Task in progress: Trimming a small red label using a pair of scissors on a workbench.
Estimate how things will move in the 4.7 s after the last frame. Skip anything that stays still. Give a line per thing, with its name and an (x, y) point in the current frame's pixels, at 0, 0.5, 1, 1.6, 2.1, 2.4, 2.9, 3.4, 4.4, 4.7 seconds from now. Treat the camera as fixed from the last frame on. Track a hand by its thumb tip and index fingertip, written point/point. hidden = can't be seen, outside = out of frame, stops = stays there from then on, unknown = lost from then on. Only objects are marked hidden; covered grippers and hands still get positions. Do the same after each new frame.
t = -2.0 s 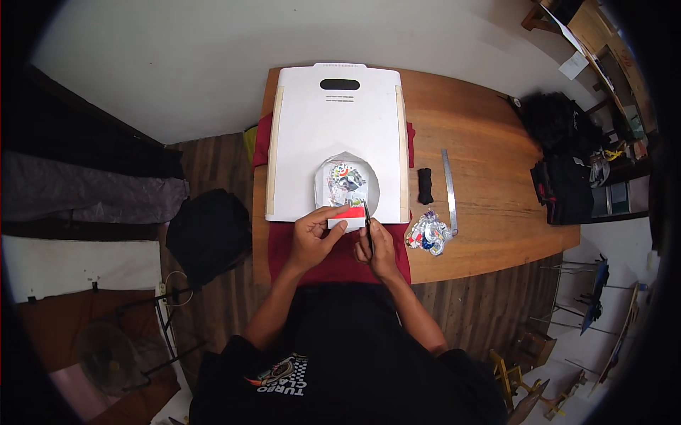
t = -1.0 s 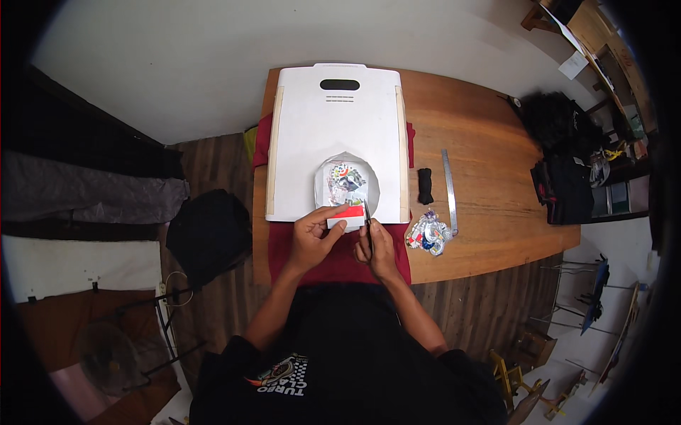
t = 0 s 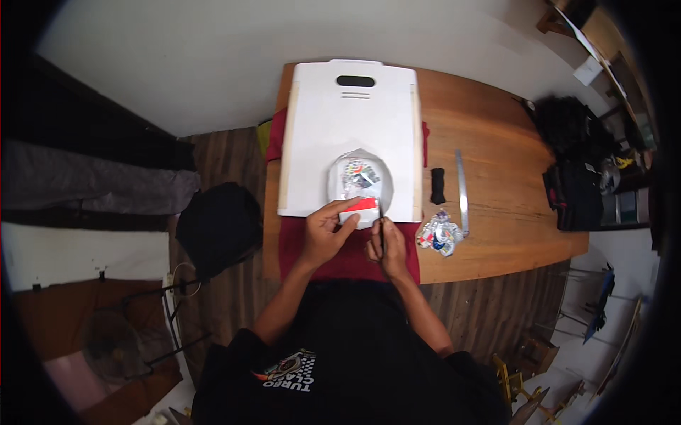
black-handled scissors: (381, 226) (373, 227) (379, 229) (375, 227) (451, 220) (545, 287) (400, 220) (383, 218) stops
right hand: (384, 218)/(369, 231) (377, 222)/(362, 233) (383, 224)/(366, 234) (379, 221)/(363, 233) (464, 213)/(433, 220) (537, 230)/(513, 249) (404, 212)/(388, 223) (384, 214)/(375, 229) stops

